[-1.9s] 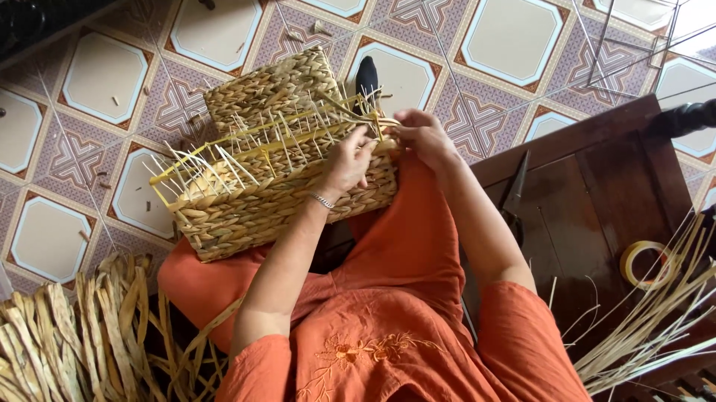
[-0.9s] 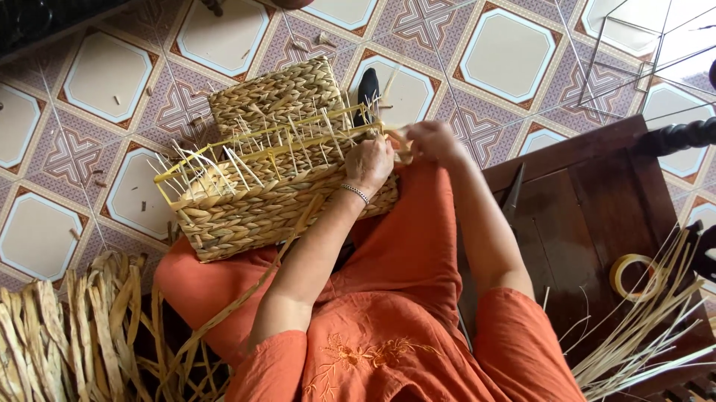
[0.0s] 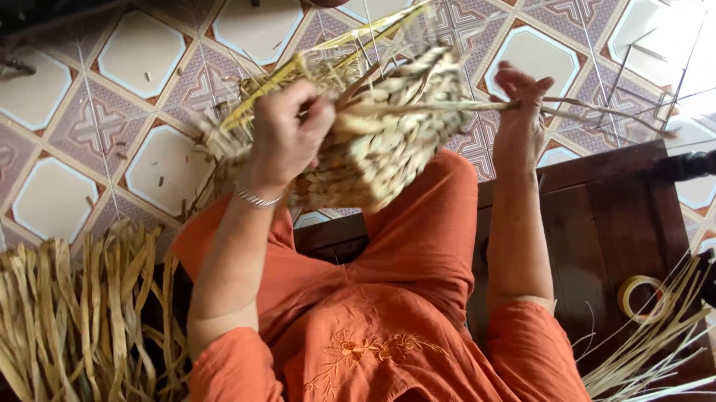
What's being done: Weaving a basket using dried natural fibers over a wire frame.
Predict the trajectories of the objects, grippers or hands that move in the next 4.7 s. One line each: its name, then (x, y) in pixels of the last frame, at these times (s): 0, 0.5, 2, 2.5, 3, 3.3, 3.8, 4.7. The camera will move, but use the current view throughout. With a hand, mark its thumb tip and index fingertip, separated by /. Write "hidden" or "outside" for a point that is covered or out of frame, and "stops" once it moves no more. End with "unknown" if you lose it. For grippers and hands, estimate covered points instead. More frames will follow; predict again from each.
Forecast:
woven basket with yellow wire frame: (341, 123) (326, 169) (317, 174) (281, 188) (298, 182) (277, 188) (285, 183) (287, 178)
long tan dried fiber strand: (238, 278) (240, 273) (228, 284) (234, 274) (256, 236) (280, 289) (329, 267) (308, 210)
left hand: (326, 100)/(320, 124) (238, 178)/(228, 192) (252, 188)/(251, 197) (220, 197)/(217, 191) (235, 249)/(237, 252) (252, 248)/(251, 242) (245, 225)/(236, 224) (246, 199)/(247, 188)
right hand: (550, 87)/(506, 81) (443, 152)/(425, 155) (336, 243)/(327, 225) (283, 255)/(266, 249) (272, 260)/(261, 247) (347, 187)/(343, 171) (394, 193)/(381, 169) (272, 232)/(269, 208)

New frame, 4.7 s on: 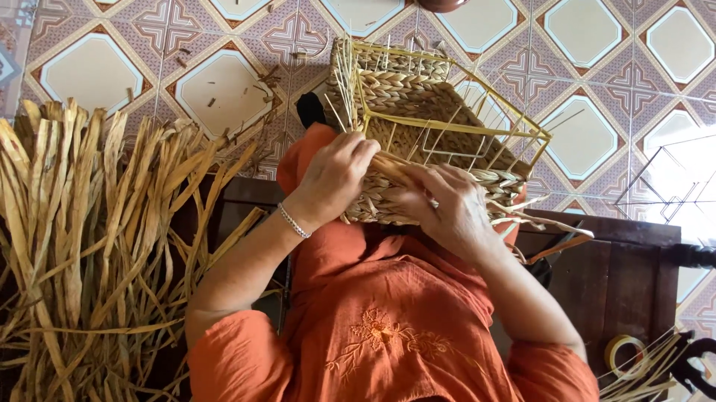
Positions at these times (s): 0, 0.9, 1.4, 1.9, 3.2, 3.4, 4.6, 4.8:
long tan dried fiber strand: (431, 184) (447, 163) (439, 183) (447, 180) (433, 158) (432, 164) (442, 166) (450, 156)
left hand: (363, 152)/(374, 142) (401, 171)/(404, 142) (380, 170)/(378, 168) (389, 137)/(402, 122) (408, 204)/(429, 151) (411, 181)/(425, 137) (409, 167)/(403, 162) (410, 150)/(401, 156)
right hand: (401, 192)/(409, 168) (449, 146)/(452, 150) (412, 158)/(440, 161) (461, 189)/(481, 194) (441, 158)/(444, 150) (448, 173)/(451, 158) (458, 171)/(477, 178) (471, 158)/(488, 166)

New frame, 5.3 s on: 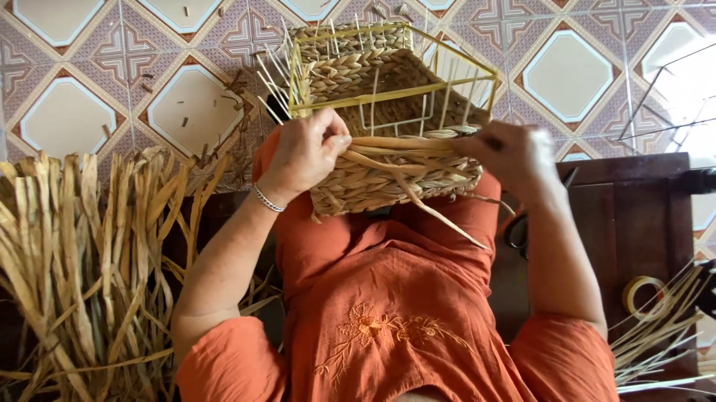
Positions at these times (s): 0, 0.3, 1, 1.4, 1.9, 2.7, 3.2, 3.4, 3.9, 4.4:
long thin pale bamboo strip: hidden hidden hidden hidden (537, 291) (534, 278) (534, 299) (570, 302) (621, 183) (469, 213)
left hand: (349, 135)/(342, 139) (348, 131)/(345, 134) (343, 135)/(340, 135) (346, 137)/(342, 134) (341, 135)/(338, 134) (340, 138)/(337, 137) (340, 137)/(338, 135) (336, 137)/(333, 136) (336, 139)/(332, 133) (315, 161)/(317, 158)
right hand: (456, 148)/(472, 149) (472, 155)/(485, 151) (505, 164)/(506, 163) (550, 297)/(575, 292) (534, 318)/(542, 313) (529, 272)/(550, 269) (553, 261)/(554, 266) (573, 272)/(571, 267) (664, 164)/(651, 167) unknown

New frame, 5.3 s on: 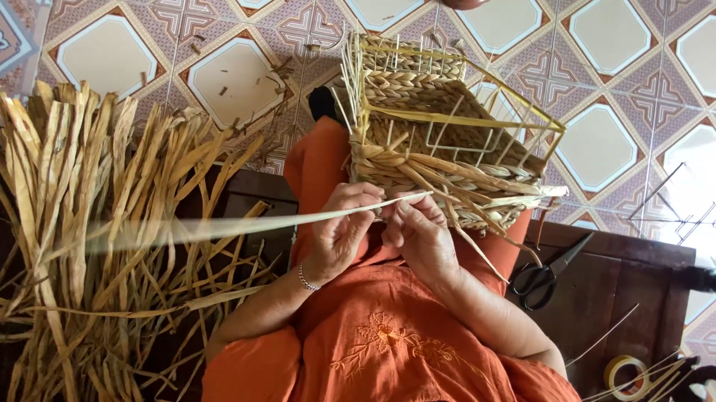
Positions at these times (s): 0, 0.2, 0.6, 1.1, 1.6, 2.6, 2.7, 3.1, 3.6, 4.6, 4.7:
long tan dried fiber strand: (464, 173) (464, 173) (466, 174) (477, 173) (482, 175) (464, 169) (457, 167) (458, 162) (471, 165) (467, 175) (484, 174)
long thin pale bamboo strip: (229, 227) (204, 192) (209, 122) (238, 106) (250, 99) (432, 75) (436, 79) (425, 63) (415, 58) stops
left hand: (370, 214)/(379, 199) (346, 188)/(356, 183) (354, 163)/(360, 162) (368, 150)/(373, 152) (379, 146)/(379, 149) (421, 147)/(422, 151) (419, 149)/(421, 153) (425, 139)/(419, 125) (428, 160)/(438, 150) (433, 145)/(433, 143) (439, 142)/(447, 112)
right hand: (409, 205)/(400, 204) (395, 213)/(390, 210) (432, 190)/(438, 178) (427, 192)/(424, 179) (428, 196)/(420, 185) (467, 181)/(479, 181) (472, 167)/(485, 174) (470, 159)/(503, 173) (491, 165)/(506, 170) (481, 180)/(493, 183) (535, 193)/(543, 198)

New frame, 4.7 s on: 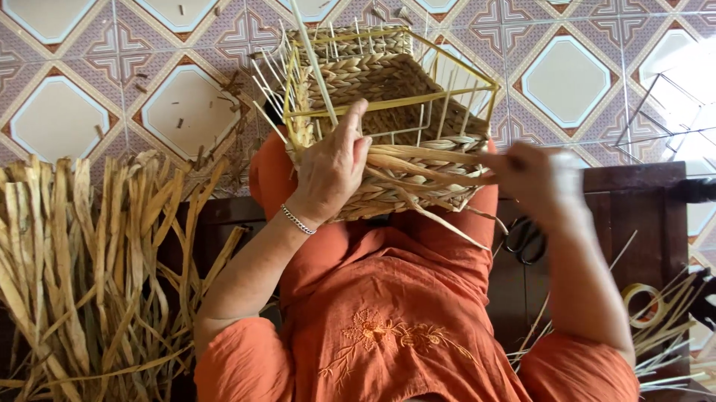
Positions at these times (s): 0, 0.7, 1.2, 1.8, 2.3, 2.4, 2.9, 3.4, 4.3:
long tan dried fiber strand: (425, 156) (427, 151) (426, 153) (416, 187) (448, 192) (455, 174) (464, 164) (360, 99) (338, 163)
left hand: (369, 138)/(362, 109) (372, 136)/(360, 99) (373, 166)/(379, 153) (369, 163)/(379, 155) (374, 155)/(379, 151) (370, 157)/(379, 150) (368, 163)/(381, 149) (356, 186)/(366, 180) (375, 147)/(405, 146)
right hand: (486, 158)/(497, 160) (403, 197)/(411, 187) (434, 206)/(434, 192) (428, 205)/(435, 192) (511, 225)/(512, 215) (526, 204)/(529, 195) (531, 176)/(529, 168) (388, 172)/(389, 160) (385, 177)/(391, 139)

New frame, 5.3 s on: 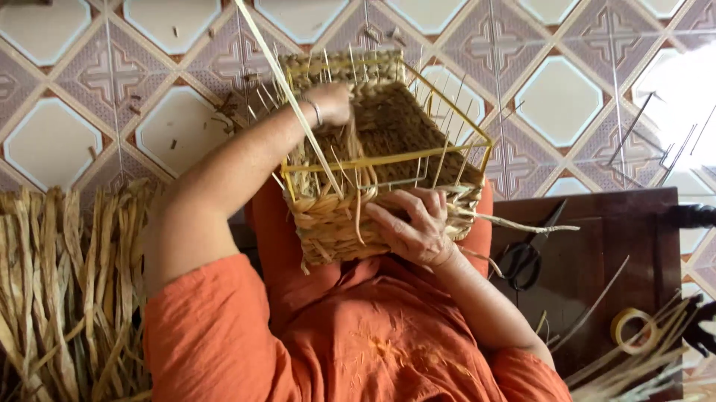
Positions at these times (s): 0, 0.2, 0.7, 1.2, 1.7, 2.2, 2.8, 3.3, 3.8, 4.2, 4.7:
woven basket with yellow wire frame: (383, 168) (384, 167) (384, 165) (384, 168) (380, 172) (376, 173) (376, 171) (369, 171) (364, 175) (366, 174) (361, 167)
long tan dried fiber strand: (356, 156) (354, 136) (336, 116) (381, 130) (441, 138) (449, 155) (464, 165) (444, 205) (379, 225) (394, 182) (407, 213)
left hand: (332, 103)/(332, 95) (340, 86)/(331, 102) (320, 62)/(328, 61) (386, 153)/(366, 167) (406, 173)/(414, 175) (401, 186)/(416, 187) (388, 127)/(391, 124) (260, 169)/(265, 170) (341, 206)/(340, 191) (344, 203)/(338, 197) (350, 189)/(346, 182)
right hand: (380, 217)/(370, 204) (378, 215)/(368, 198) (376, 218)/(369, 200) (379, 219)/(369, 202) (433, 208)/(433, 205) (457, 187)/(451, 170) (442, 200)/(441, 199) (429, 230)/(434, 232) (394, 252)/(379, 240) (337, 189)/(321, 182) (442, 233)/(435, 226)

